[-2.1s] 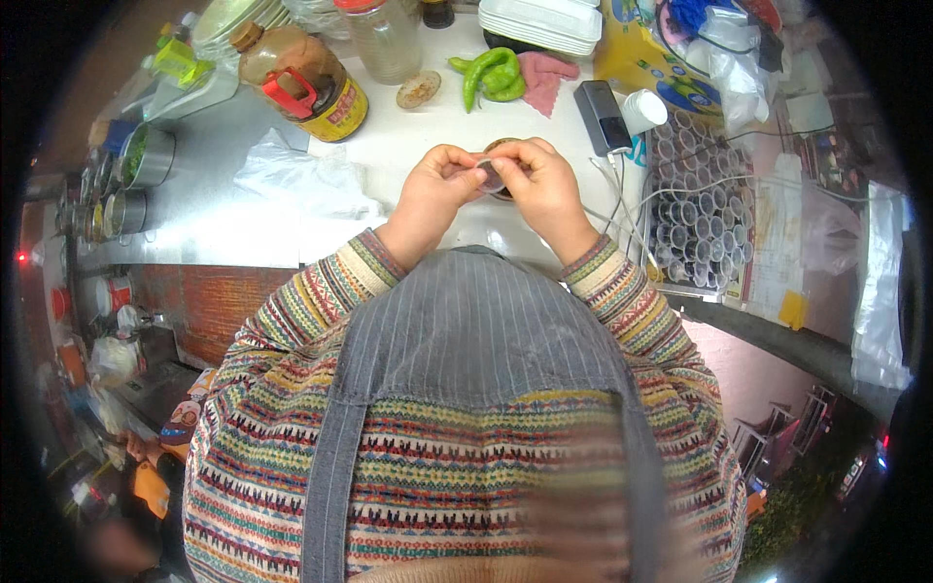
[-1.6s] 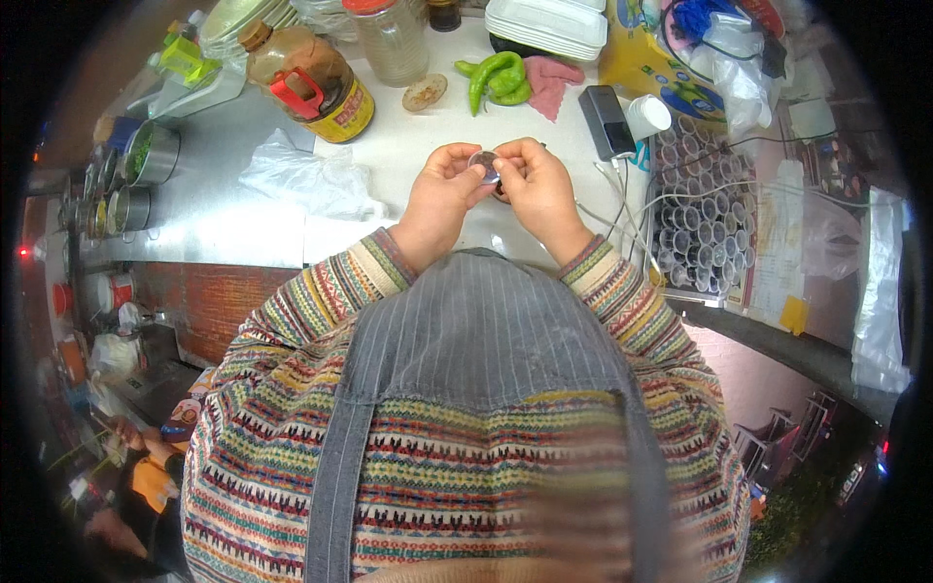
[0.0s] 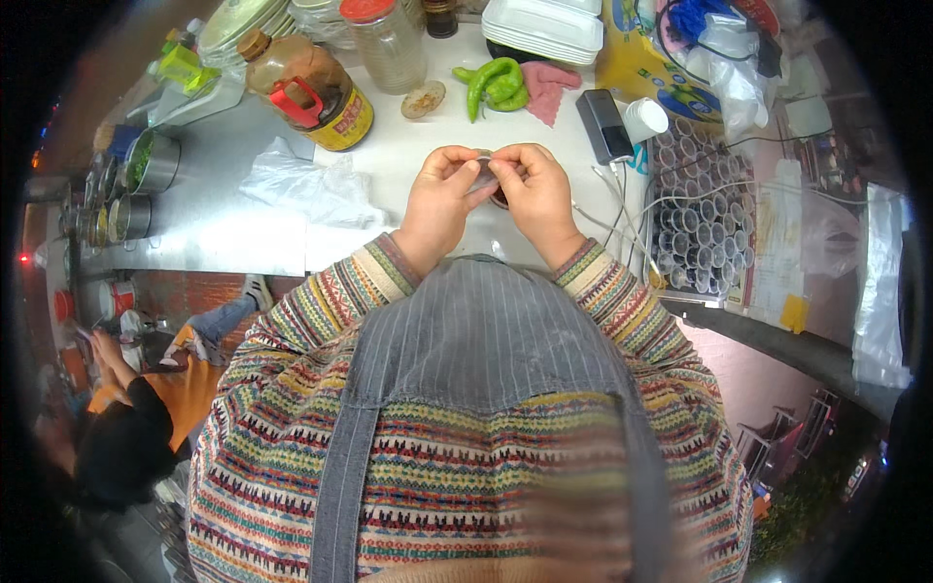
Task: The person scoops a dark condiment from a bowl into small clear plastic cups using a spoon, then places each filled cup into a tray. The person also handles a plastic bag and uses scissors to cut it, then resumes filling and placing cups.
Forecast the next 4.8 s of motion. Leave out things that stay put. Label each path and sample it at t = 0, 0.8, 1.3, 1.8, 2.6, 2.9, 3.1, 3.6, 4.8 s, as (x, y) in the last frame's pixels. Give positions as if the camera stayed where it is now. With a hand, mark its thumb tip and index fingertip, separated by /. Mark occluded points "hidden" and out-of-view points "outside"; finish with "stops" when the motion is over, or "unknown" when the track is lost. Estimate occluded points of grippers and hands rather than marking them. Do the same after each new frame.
small clear cup of dark condiment: (484, 173) (482, 186) (482, 177) (520, 191) (756, 178) (777, 177) (782, 187) (748, 204) hidden
white charging cable: (700, 195) (700, 195) (700, 195) (700, 195) (700, 195) (732, 165) (746, 153) (740, 165) (737, 155)
left hand: (474, 161)/(475, 156) (475, 168)/(480, 166) (469, 162)/(474, 159) (495, 176)/(501, 173) (473, 154)/(483, 152) (585, 130)/(591, 131) (668, 146)/(675, 123) (726, 157)/(723, 150) (694, 125)/(687, 120)
right hand: (496, 164)/(499, 161) (494, 170)/(494, 172) (490, 188)/(491, 167) (523, 209)/(537, 181) (766, 183)/(764, 177) (783, 188)/(784, 174) (789, 201)/(785, 171) (758, 227)/(760, 188) (733, 171)/(737, 163)

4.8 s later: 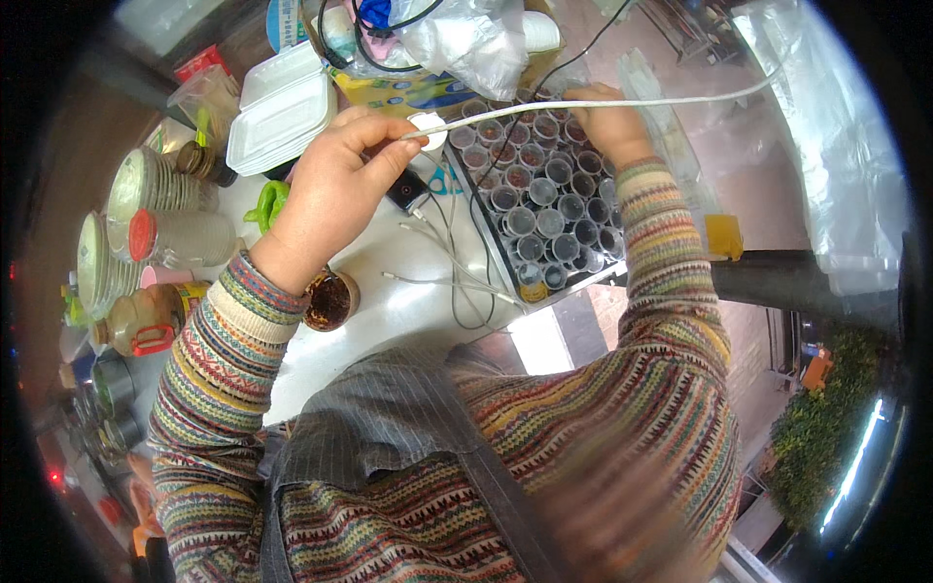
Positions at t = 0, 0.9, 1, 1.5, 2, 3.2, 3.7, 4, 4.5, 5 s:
small clear cup of dark condiment: hidden (553, 126) (555, 127) (570, 111) (555, 110) (606, 82) (601, 113) (592, 109) (587, 89) (578, 87)
white charging cable: (539, 105) (531, 102) (529, 100) (529, 97) (529, 101) (534, 98) (533, 78) stops
left hand: (413, 147)/(411, 142) (416, 142)/(413, 137) (417, 142)/(412, 136) (417, 137)/(413, 130) (416, 139)/(411, 132) (428, 132)/(424, 122) (446, 140)/(442, 100) (390, 189)/(397, 151) (321, 245)/(323, 214) (312, 270)/(318, 244)
right hand: (569, 111)/(571, 99) (548, 142)/(547, 115) (552, 141)/(552, 115) (564, 117)/(568, 91) (559, 104)/(565, 87) (599, 80)/(595, 70) (606, 111)/(602, 101) (602, 109)/(595, 97) (594, 86)/(585, 74) (593, 90)/(577, 77)

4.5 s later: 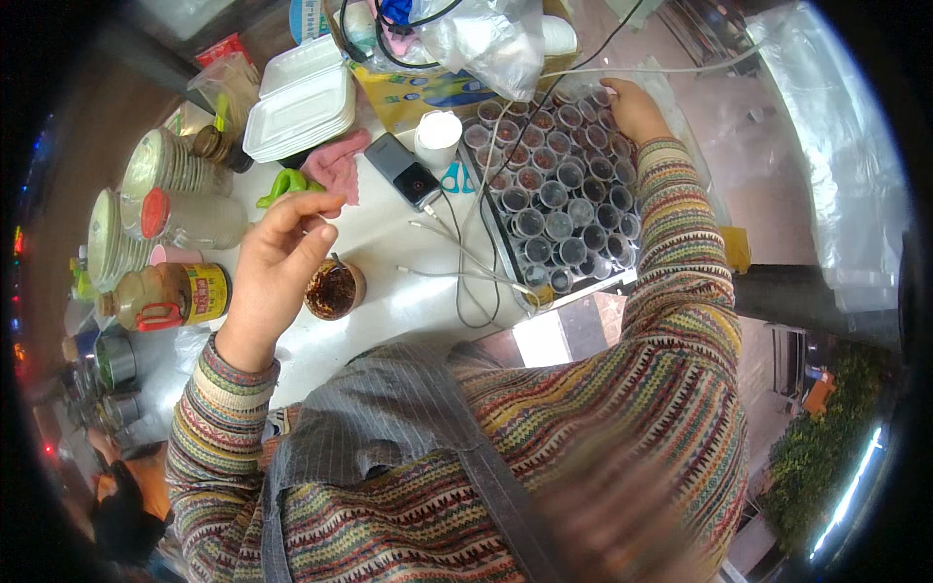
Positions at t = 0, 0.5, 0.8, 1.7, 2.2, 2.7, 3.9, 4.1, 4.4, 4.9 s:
long clear plastic bag of cups: (192, 347) (192, 347) (192, 347) (192, 347) (192, 347) (197, 367) (184, 356) (181, 364) (188, 359) (200, 365)
left hand: (330, 232)/(335, 202) (319, 257)/(327, 232) (320, 260)/(328, 238) (228, 378)/(242, 375) (245, 372)/(228, 358) (258, 360)/(236, 335) (231, 359)/(233, 348) (228, 361)/(233, 347) (264, 364)/(256, 346) (277, 356)/(281, 352)
right hand: (610, 93)/(602, 81) (609, 97)/(594, 84) (603, 99)/(593, 85) (477, 207)/(487, 205) (257, 353)/(256, 320) (240, 339)/(244, 340) (243, 366)/(242, 356) (259, 389)/(257, 387) (282, 421)/(270, 410) (316, 428)/(307, 419)

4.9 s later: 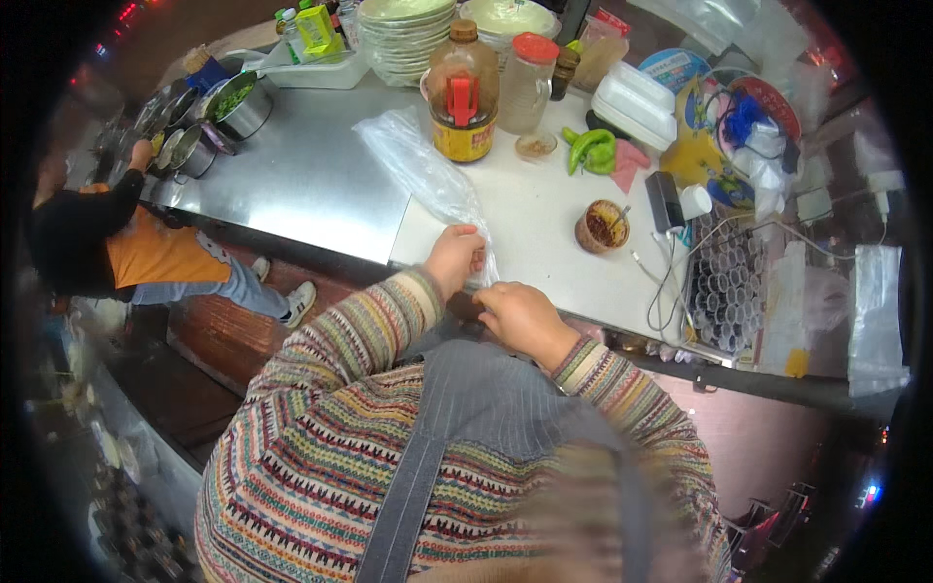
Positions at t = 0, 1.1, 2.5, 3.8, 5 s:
left hand: (483, 236)/(480, 236) (455, 252)/(465, 261) (446, 257)/(447, 248) (443, 238)/(450, 224) (436, 241)/(440, 229)
right hand: (486, 317)/(483, 303) (463, 264)/(464, 267) (482, 249)/(477, 254) (506, 224)/(507, 220) (679, 241)/(682, 241)

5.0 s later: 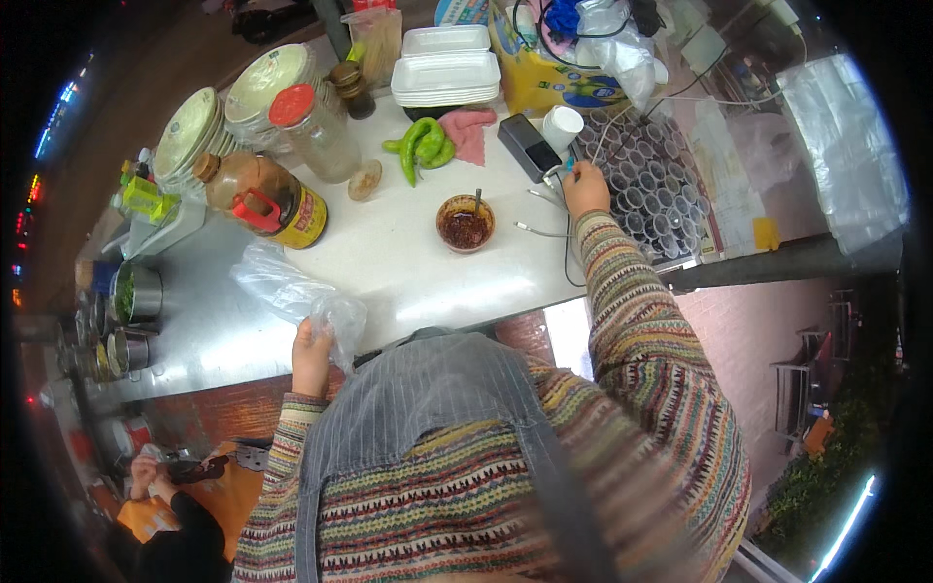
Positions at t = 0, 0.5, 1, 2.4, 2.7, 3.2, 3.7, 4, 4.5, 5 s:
long clear plastic bag of cups: (296, 291) (284, 303) (291, 308) (281, 299) (281, 303) (270, 309) (263, 316) (259, 309) (249, 311) (254, 291)
blue-handled scissors: (570, 163) (584, 227) (344, 368) (291, 302) (311, 295) (369, 339) (336, 367) (329, 365) (302, 354) (305, 347)
left hand: (329, 328)/(329, 314) (328, 382)/(339, 358) (321, 357)/(331, 351) (372, 396)/(374, 387) (323, 420)/(320, 410) (338, 368)/(347, 367) (343, 377)/(354, 377) (326, 375)/(316, 369) (297, 354)/(305, 341) (294, 332)/(302, 326)
right hand: (571, 172)/(575, 169) (599, 251)/(596, 240) (371, 329)/(371, 334) (302, 324)/(299, 303) (316, 316)/(312, 297) (379, 353)/(381, 337) (343, 378)/(355, 369) (342, 378)/(342, 373) (316, 372)/(311, 368) (314, 371)/(312, 367)

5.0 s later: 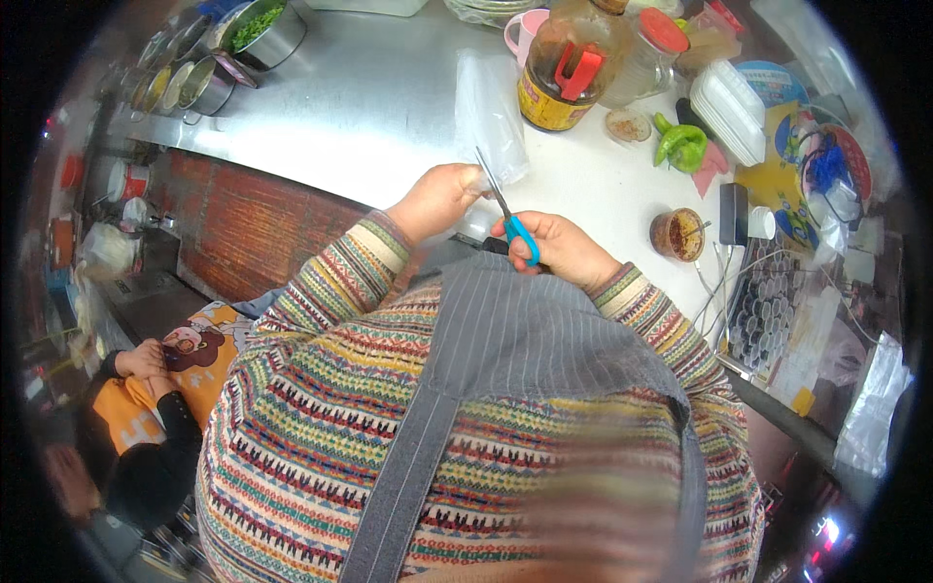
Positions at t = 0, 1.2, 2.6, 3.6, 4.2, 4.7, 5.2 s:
long clear plastic bag of cups: (488, 120) (502, 119) (496, 130) (507, 133) (502, 129) (490, 142) (483, 153)
blue-handled scissors: (507, 214) (589, 190) (601, 198) stops
clear plastic scrap: hidden (467, 235) (716, 174) stops
left hand: (485, 189)/(493, 189) (499, 183)/(511, 178) (472, 191)/(477, 188) (553, 215)/(548, 210) (546, 238)/(560, 214) (508, 208)/(546, 161) (481, 190)/(505, 139)
right hand: (507, 245)/(491, 238) (597, 210)/(597, 213) (507, 191)/(510, 182) (567, 244)/(561, 221) (530, 196)/(531, 168) (526, 217)/(530, 186) (540, 224)/(542, 192)

